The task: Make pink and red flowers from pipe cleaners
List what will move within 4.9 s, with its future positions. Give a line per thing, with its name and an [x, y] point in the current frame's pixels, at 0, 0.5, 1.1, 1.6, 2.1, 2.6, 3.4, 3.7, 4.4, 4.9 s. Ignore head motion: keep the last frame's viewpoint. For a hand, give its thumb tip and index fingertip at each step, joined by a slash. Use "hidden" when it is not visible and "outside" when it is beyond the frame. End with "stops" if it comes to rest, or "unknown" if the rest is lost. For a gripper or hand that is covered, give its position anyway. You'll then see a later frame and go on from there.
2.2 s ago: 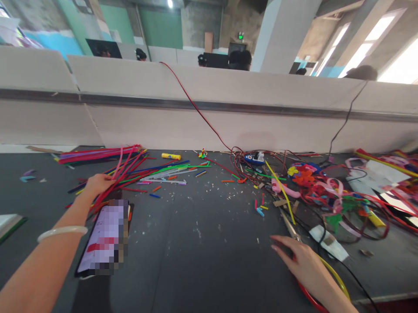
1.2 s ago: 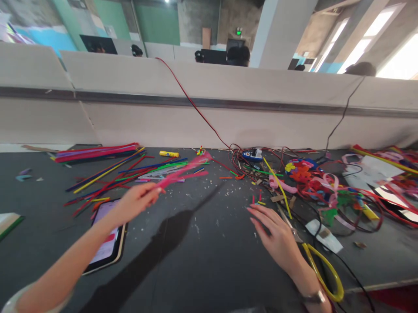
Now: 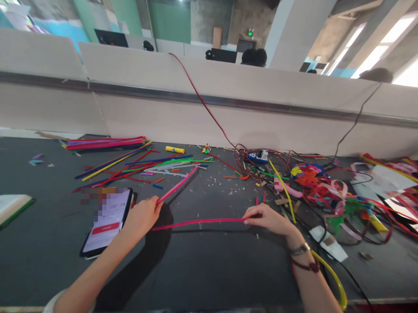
single pink pipe cleaner: [199, 222] [182, 215] [180, 214] [183, 212] [182, 219] [181, 220] [199, 231] [208, 215] [180, 224] [180, 216]
left hand: [163, 202]/[163, 204] [214, 213]/[220, 214] [210, 210]/[217, 204] [210, 207]/[220, 201] [215, 212]/[222, 211] [219, 212]/[222, 211] [218, 217]/[216, 226] [221, 221]/[218, 226] [217, 210]/[221, 212] [216, 212]/[220, 211]
right hand: [244, 221]/[242, 224] [228, 214]/[225, 218] [229, 207]/[228, 211] [229, 208]/[230, 212] [223, 208]/[221, 206] [222, 213]/[214, 208] [221, 219]/[216, 214] [221, 219]/[220, 218] [219, 212]/[217, 209] [222, 206]/[220, 209]

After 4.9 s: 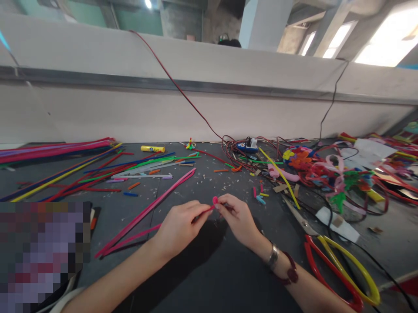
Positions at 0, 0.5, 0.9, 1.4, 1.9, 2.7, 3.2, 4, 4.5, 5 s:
single pink pipe cleaner: [158, 228] [186, 211] [186, 210] [185, 207] [183, 226] [185, 251] [185, 267] [216, 276] stops
left hand: [209, 214]/[213, 211] [207, 217]/[211, 219] [208, 215]/[205, 220] [209, 210]/[206, 217] [208, 215]/[215, 211] [217, 228]/[208, 221] [208, 218]/[215, 214] [213, 216]/[210, 215] [209, 215]/[205, 216] [211, 217]/[209, 222]
right hand: [216, 204]/[213, 208] [215, 219]/[215, 229] [211, 220]/[210, 228] [214, 218]/[210, 211] [222, 216]/[213, 216] [212, 221]/[210, 232] [218, 212]/[213, 224] [211, 217]/[203, 226] [207, 225]/[204, 230] [209, 222]/[207, 228]

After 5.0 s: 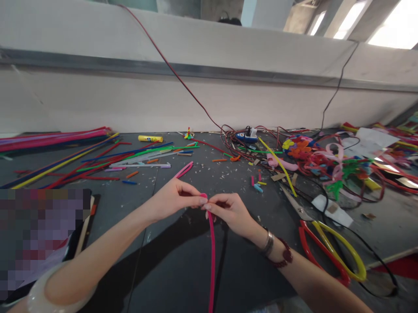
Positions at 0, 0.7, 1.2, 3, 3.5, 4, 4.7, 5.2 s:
single pink pipe cleaner: [213, 256] [213, 249] [214, 241] [207, 244] [206, 241] [188, 242] [187, 245] [181, 251]
scissors with red and yellow handles: [306, 217] [306, 217] [306, 217] hidden hidden [260, 238] [255, 237] [253, 236]
left hand: [207, 202]/[205, 208] [214, 206]/[214, 208] [195, 294]/[191, 292] [213, 210]/[211, 213] [213, 211]/[212, 214] [214, 215]/[212, 218] [216, 220]/[214, 223] [215, 221]/[211, 227]
right hand: [205, 207]/[203, 213] [214, 192]/[209, 196] [223, 181]/[217, 182] unknown

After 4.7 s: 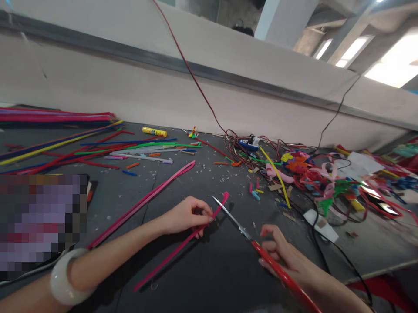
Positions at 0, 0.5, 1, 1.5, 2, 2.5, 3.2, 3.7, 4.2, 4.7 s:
single pink pipe cleaner: [185, 243] [179, 248] [179, 241] [204, 218] [200, 206] [204, 207] [212, 210] [219, 210] [196, 242] [217, 212]
scissors with red and yellow handles: [253, 242] [251, 241] [270, 190] stops
left hand: [217, 221]/[213, 224] [215, 222]/[210, 228] [216, 215]/[212, 219] [215, 218]/[220, 221] [213, 210]/[217, 210] [214, 210]/[218, 211] [216, 211]/[218, 215] [220, 216]/[217, 224] [225, 228]/[219, 238] [220, 217]/[219, 221]
right hand: [257, 257]/[260, 241] [257, 257]/[262, 249] [271, 201]/[274, 194] [219, 214]/[218, 222] [228, 212]/[228, 215] [227, 203]/[224, 204] [222, 212]/[221, 213] [225, 205]/[220, 204] [224, 227]/[221, 224] [221, 208]/[221, 213]

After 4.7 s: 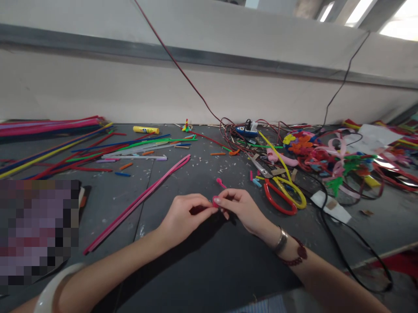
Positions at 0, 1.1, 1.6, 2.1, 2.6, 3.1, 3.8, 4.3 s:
left hand: [215, 210]/[215, 214] [208, 207]/[217, 201] [210, 208]/[212, 211] [211, 206]/[213, 206] [212, 207]/[211, 205] [214, 208]/[212, 202] [212, 208]/[213, 211] [211, 210]/[212, 218]
right hand: [215, 200]/[217, 205] [214, 210]/[216, 201] [214, 214]/[212, 203] [214, 208]/[214, 213] [213, 214]/[208, 205] [214, 214]/[208, 207] [215, 216]/[208, 211] [217, 217]/[208, 212]

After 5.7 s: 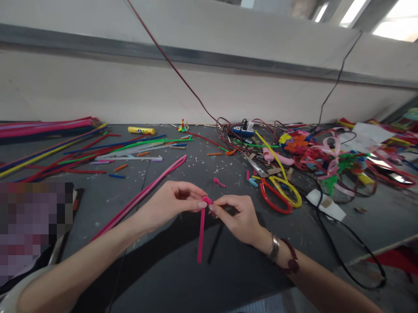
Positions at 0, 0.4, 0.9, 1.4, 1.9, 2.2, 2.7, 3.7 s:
single pink pipe cleaner: [202, 228] [214, 223] [215, 222] [216, 221] [211, 222] [212, 209] [212, 204] [202, 194]
left hand: [207, 206]/[208, 202] [205, 203]/[205, 201] [204, 203]/[202, 199] [205, 205]/[204, 198] [205, 204]/[202, 197] [207, 207]/[207, 200] [212, 216]/[212, 216] [207, 202]/[202, 205]
right hand: [212, 208]/[210, 211] [206, 207]/[201, 213] [203, 214]/[204, 219] [204, 212]/[207, 217] [203, 214]/[205, 218] [207, 206]/[207, 211] [212, 194]/[212, 203] [281, 189]/[283, 183]

